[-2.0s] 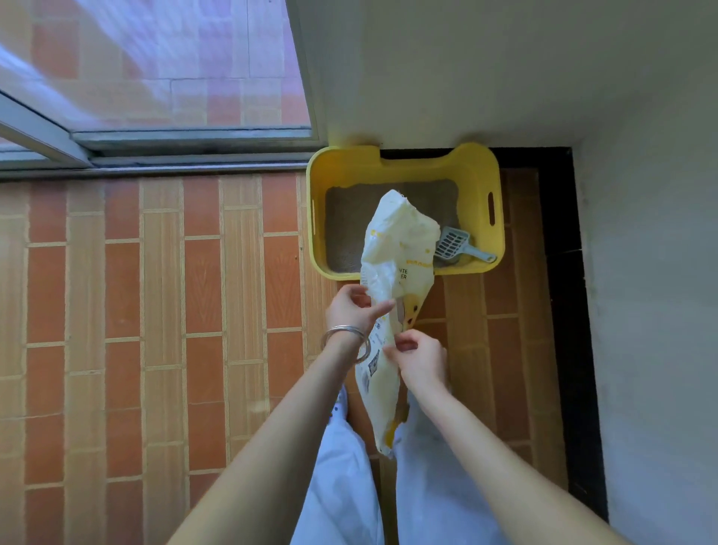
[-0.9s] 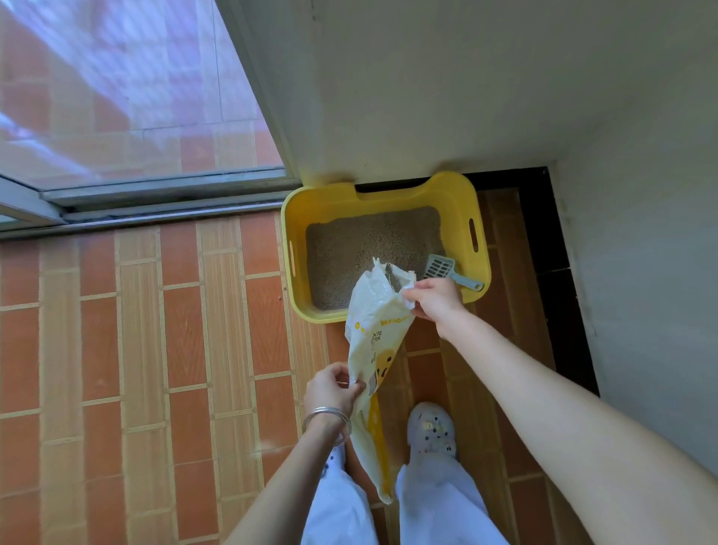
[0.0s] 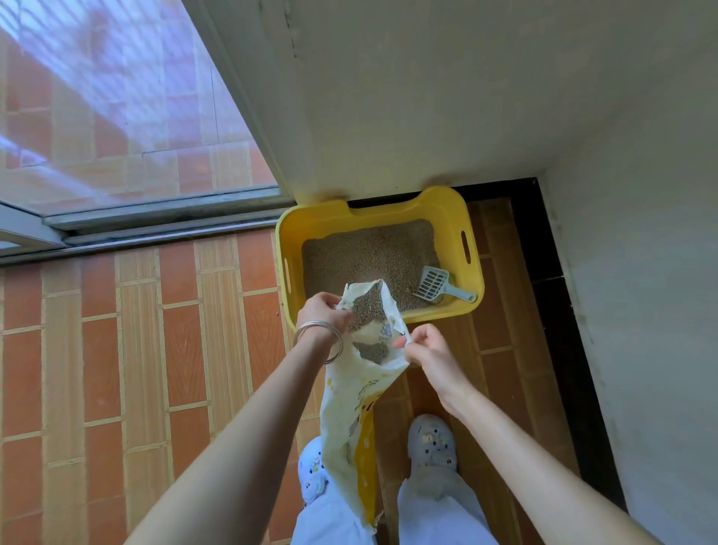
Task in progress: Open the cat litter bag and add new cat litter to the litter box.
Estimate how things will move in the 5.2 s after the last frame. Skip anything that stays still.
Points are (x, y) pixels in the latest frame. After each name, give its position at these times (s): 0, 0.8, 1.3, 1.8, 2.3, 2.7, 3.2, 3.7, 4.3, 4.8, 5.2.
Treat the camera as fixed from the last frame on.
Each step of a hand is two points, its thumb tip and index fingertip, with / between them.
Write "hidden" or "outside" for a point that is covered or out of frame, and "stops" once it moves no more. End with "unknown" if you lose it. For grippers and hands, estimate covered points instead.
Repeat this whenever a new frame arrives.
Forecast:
white and yellow cat litter bag: (359, 380) (367, 371) (374, 373) (375, 399) (360, 410) (380, 417) (498, 406) (633, 308) (550, 220) (547, 211) (554, 205)
left hand: (349, 313)/(342, 303) (343, 333)/(342, 334) (368, 393)/(369, 378) (365, 444)/(379, 424) (330, 471)/(335, 447) (328, 450)/(335, 439) (404, 383)/(400, 356) (482, 287)/(460, 275) (497, 242)/(479, 234) (464, 292)/(459, 261) (430, 317)/(423, 274)
right hand: (400, 351)/(410, 345) (405, 344)/(405, 349) (398, 365)/(396, 364) (385, 414)/(392, 415) (341, 452)/(367, 449) (407, 458)/(412, 450) (580, 398)/(582, 388) outside (622, 173)/(622, 167) (620, 169)/(630, 135) (553, 244)/(550, 193)

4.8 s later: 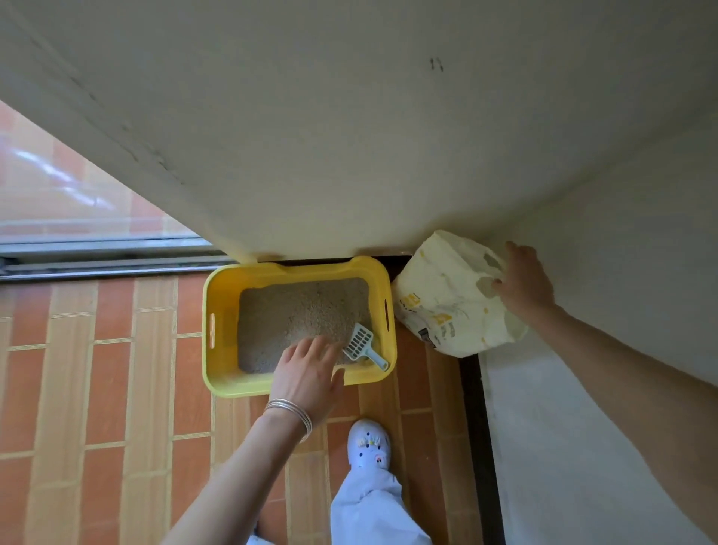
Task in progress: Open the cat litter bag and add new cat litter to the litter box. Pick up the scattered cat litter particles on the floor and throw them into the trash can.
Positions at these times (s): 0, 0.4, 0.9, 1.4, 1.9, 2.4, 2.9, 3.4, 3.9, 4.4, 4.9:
left hand: (336, 388)/(337, 357) (296, 413)/(297, 370) (178, 529)/(177, 455) unknown
right hand: (495, 281)/(508, 252) (423, 348)/(425, 302) (291, 483)/(313, 411) unknown

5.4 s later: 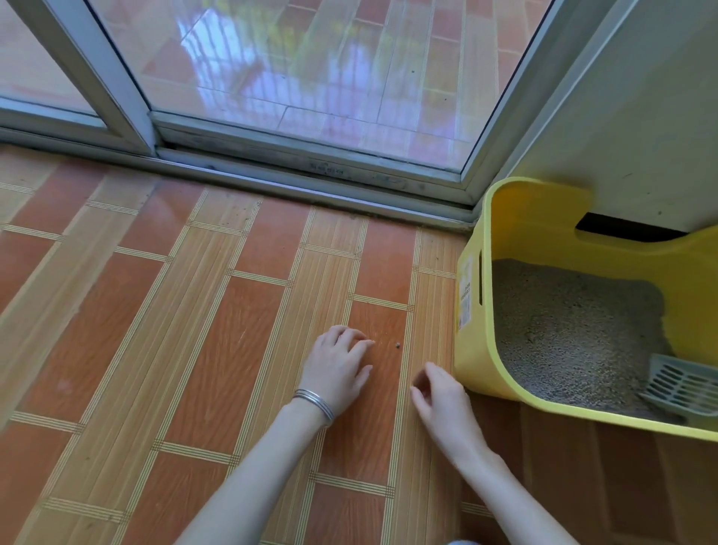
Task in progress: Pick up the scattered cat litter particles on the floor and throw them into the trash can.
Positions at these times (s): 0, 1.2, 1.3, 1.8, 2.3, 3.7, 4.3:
left hand: (365, 376)/(365, 351) (366, 364)/(366, 357) (358, 368)/(358, 361) (241, 355)/(230, 334) unknown
right hand: (411, 384)/(416, 388) (409, 386)/(405, 383) (400, 380)/(398, 379) (316, 305)/(322, 304) unknown

